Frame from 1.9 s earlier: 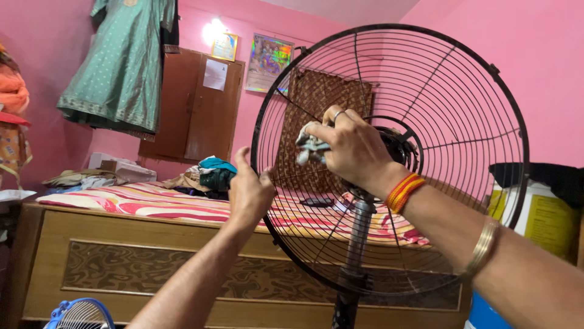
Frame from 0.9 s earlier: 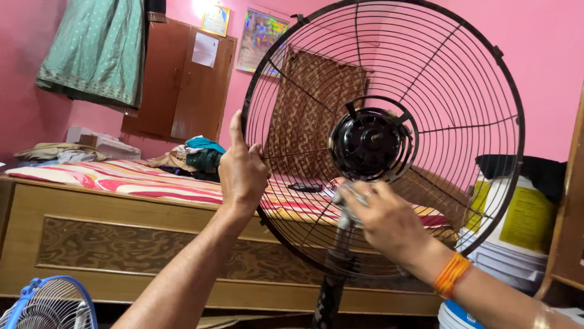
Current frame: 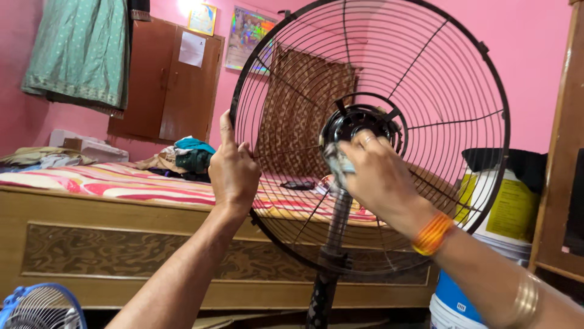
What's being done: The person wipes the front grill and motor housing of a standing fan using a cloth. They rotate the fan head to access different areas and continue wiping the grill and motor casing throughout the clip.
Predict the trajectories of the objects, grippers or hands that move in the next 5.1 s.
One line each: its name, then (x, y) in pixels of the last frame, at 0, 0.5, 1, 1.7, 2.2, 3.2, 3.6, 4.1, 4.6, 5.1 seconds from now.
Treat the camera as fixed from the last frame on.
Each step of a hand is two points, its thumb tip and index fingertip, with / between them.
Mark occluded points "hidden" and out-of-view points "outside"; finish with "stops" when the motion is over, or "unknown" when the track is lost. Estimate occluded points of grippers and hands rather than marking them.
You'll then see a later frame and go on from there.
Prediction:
crumpled grey-white cloth: (339, 164) (377, 191) (339, 185) (419, 153) (420, 167) (324, 84) (365, 51) (299, 144) (306, 178) (319, 177)
black standing fan with wire grill: (362, 137) (363, 142) (362, 137) (359, 139) (366, 135) (366, 142) (370, 144) (369, 141) (375, 136) (375, 136)
left hand: (242, 146)/(223, 112) (244, 145)/(225, 107) (242, 144)/(222, 107) (242, 144)/(223, 111) (329, 191)/(340, 167) (260, 115)/(254, 101) (262, 117)/(256, 101) (260, 118)/(249, 102) (295, 183)/(296, 181) (293, 163)/(290, 166)
right hand: (344, 172)/(342, 153) (391, 184)/(377, 171) (352, 181)/(347, 173) (429, 161)/(425, 138) (424, 175)/(424, 151) (332, 86)/(331, 84) (376, 54)/(375, 39) (308, 135)/(299, 129) (323, 168)/(312, 164) (333, 182)/(322, 163)

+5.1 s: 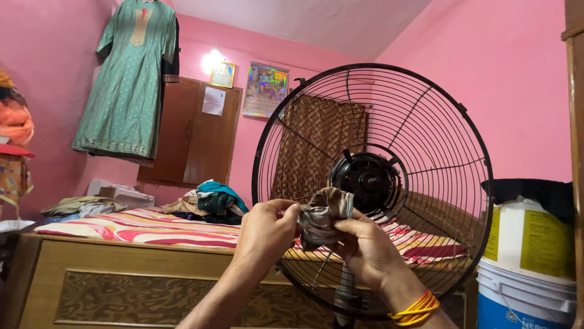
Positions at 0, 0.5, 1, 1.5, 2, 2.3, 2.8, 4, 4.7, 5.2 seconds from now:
crumpled grey-white cloth: (324, 218) (322, 243) (324, 242) (336, 206) (382, 111) (333, 128) (394, 89) (326, 79) (289, 125) (365, 72)
left hand: (299, 207)/(298, 209) (320, 231)/(306, 204) (328, 211)/(318, 220) (320, 194)/(328, 190) (283, 144)/(256, 112) (283, 149)/(278, 123) (281, 150)/(277, 122) (279, 147)/(274, 119) (279, 150)/(275, 124) (281, 149)/(280, 127)
right hand: (338, 222)/(326, 204) (327, 223)/(329, 194) (333, 238)/(319, 214) (350, 204)/(344, 185) (379, 108)/(381, 97) (338, 129)/(329, 120) (386, 86)/(395, 77) (330, 84)/(321, 81) (292, 129)/(283, 123) (373, 76)/(366, 64)

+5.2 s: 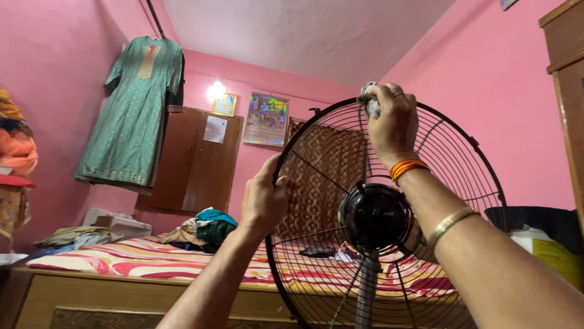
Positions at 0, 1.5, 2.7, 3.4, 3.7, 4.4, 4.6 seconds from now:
crumpled grey-white cloth: (370, 100) (398, 125) (329, 182) (397, 171) (306, 155) (405, 157) (396, 153)
black standing fan with wire grill: (376, 218) (371, 216) (360, 217) (358, 217) (360, 216) stops
left hand: (284, 176)/(282, 154) (278, 167)/(269, 171) (268, 169)/(256, 175) (274, 170)/(259, 164) (277, 155)/(263, 164) (338, 187)/(332, 160) (344, 194)/(345, 176)
right hand: (377, 103)/(370, 92) (400, 137)/(404, 117) (336, 187)/(321, 174) (396, 172)/(389, 168) (317, 171)/(307, 172) (421, 161)/(403, 159) (410, 156)/(392, 154)

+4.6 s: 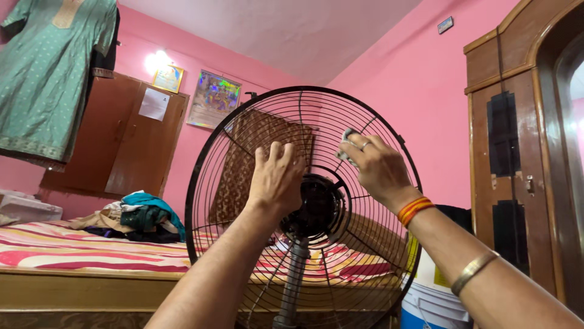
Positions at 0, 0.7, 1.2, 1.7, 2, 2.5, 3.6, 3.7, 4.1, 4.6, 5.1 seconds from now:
crumpled grey-white cloth: (348, 146) (297, 110) (361, 126) (377, 130) (359, 109) (356, 120) (320, 143) (296, 149) (366, 198) (302, 155) (343, 131)
left hand: (294, 184)/(296, 166) (281, 180)/(283, 146) (275, 184)/(284, 151) (277, 183)/(284, 154) (277, 185)/(283, 152) (272, 185)/(281, 149) (273, 182)/(278, 152) (275, 182)/(278, 146) (274, 181)/(280, 150) (279, 178)/(283, 146) (274, 177)/(280, 146)
right hand: (360, 151)/(344, 147) (298, 127)/(291, 119) (365, 127)/(361, 125) (391, 129)/(377, 117) (369, 113)/(362, 93) (357, 121)/(349, 115) (335, 143)/(322, 136) (310, 146)/(295, 142) (365, 197)/(360, 195) (311, 162)/(302, 159) (347, 136)/(339, 131)

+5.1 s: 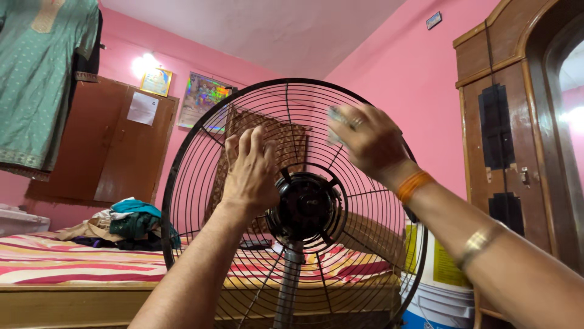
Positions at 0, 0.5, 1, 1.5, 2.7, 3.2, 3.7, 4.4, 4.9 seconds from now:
crumpled grey-white cloth: (338, 125) (396, 180) (414, 136) (434, 151) (390, 138) (320, 106) (356, 97) (350, 99) (323, 117)
right hand: (342, 131)/(333, 125) (397, 189)/(395, 180) (422, 140)/(413, 127) (427, 155)/(429, 142) (397, 133)/(386, 130) (315, 116)/(316, 110) (364, 96)/(356, 89) (363, 106)/(348, 93) (328, 119)/(319, 118)

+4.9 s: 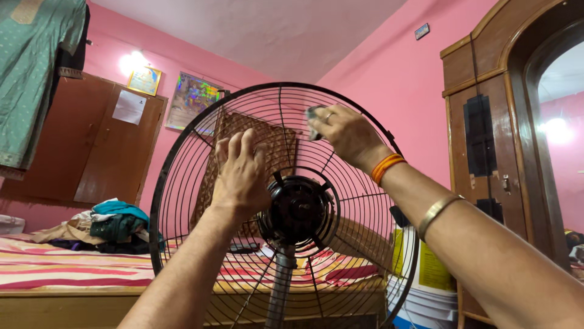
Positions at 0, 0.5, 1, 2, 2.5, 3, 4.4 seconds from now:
crumpled grey-white cloth: (316, 122) (376, 237) (348, 201) (330, 189) (348, 160) (361, 251) (348, 292)
left hand: (258, 180)/(262, 146) (254, 184)/(262, 147) (257, 179)/(264, 145) (257, 175)/(263, 144) (256, 175)/(262, 144) (256, 176)/(262, 145) (312, 273)/(293, 246)
right hand: (321, 124)/(312, 122) (383, 233)/(369, 231) (352, 208)/(344, 198) (342, 191)/(329, 190) (355, 162)/(345, 156) (368, 254)/(358, 242) (350, 301)/(348, 284)

